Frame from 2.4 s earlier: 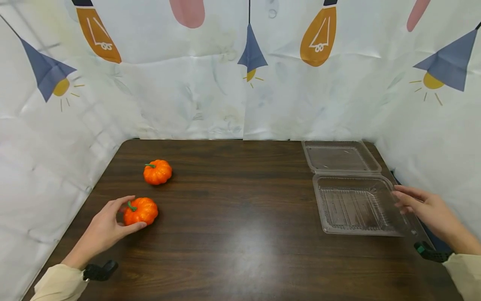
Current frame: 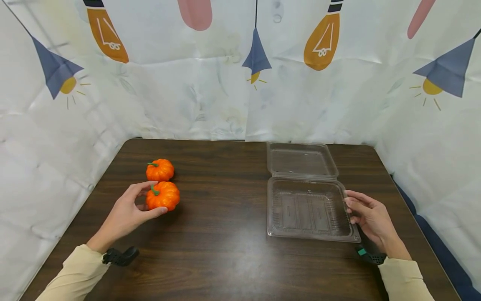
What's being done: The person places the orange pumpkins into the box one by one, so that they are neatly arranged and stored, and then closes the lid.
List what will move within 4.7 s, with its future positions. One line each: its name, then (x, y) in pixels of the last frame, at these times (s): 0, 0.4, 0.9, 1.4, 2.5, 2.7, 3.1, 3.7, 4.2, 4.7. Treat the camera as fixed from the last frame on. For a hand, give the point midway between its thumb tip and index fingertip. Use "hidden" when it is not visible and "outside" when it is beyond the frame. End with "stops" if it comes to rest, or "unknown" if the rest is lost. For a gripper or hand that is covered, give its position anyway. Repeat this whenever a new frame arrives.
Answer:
small orange pumpkin: (163, 196) (171, 193) (182, 192) (194, 191) (227, 194) (234, 195) (243, 200) (250, 205) (254, 206) (258, 210)
clear plastic clamshell box with hinged lid: (307, 192) (298, 193) (285, 194) (274, 195) (254, 195) (252, 195) (248, 195) stops
left hand: (151, 198) (160, 195) (171, 193) (185, 192) (219, 194) (228, 197) (236, 201) (244, 205) (248, 205) (254, 210)
right hand: (342, 198) (331, 200) (319, 201) (307, 201) (286, 200) (283, 200) stops

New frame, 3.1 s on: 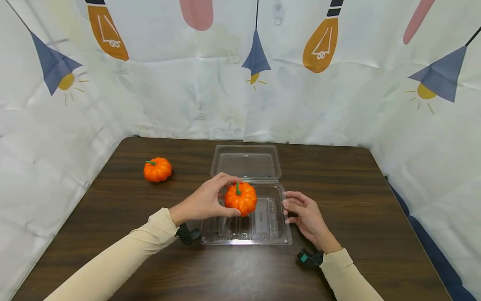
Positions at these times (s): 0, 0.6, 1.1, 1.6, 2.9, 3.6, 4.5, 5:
small orange pumpkin: (241, 199) (248, 204) (252, 205) (256, 209) (261, 212) stops
left hand: (234, 200) (242, 204) (246, 205) (251, 209) (255, 212) (241, 197) (206, 176) (181, 165)

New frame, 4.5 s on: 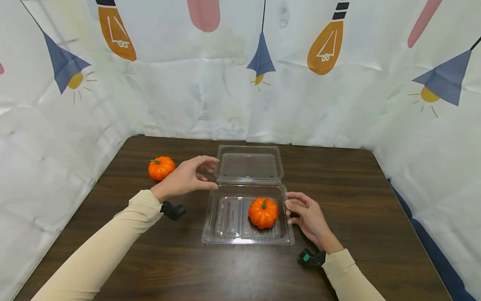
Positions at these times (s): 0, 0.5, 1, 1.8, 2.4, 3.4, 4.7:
left hand: (210, 175) (186, 164) (161, 159) (143, 161) (144, 163) (148, 166) (146, 167)

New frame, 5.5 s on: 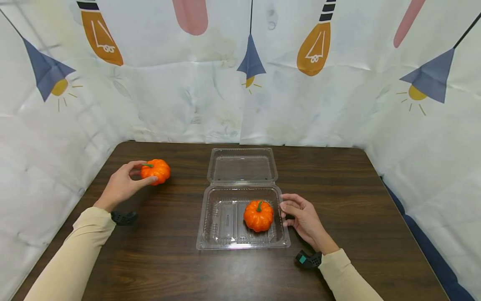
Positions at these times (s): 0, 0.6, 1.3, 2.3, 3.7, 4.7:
small orange pumpkin: (156, 171) (162, 173) (170, 175) (177, 181) (196, 189) (214, 197)
left hand: (141, 171) (147, 172) (155, 174) (162, 180) (183, 189) (201, 198)

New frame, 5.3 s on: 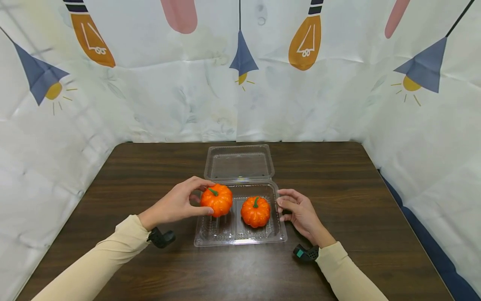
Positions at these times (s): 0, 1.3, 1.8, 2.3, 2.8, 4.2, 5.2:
small orange pumpkin: (216, 201) (224, 206) (226, 207) (227, 210) stops
left hand: (206, 201) (216, 206) (218, 207) (219, 210) (218, 210) (205, 193) (189, 166)

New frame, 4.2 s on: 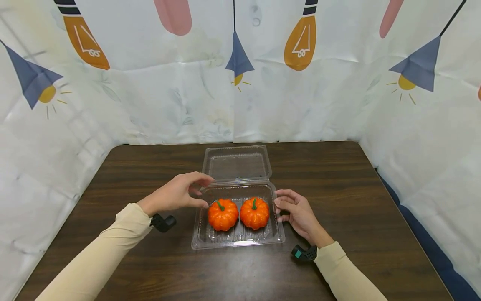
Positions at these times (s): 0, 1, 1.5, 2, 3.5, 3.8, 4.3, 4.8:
left hand: (202, 195) (186, 168) (185, 165) (188, 165) (198, 165) (198, 163) (196, 160) (196, 156)

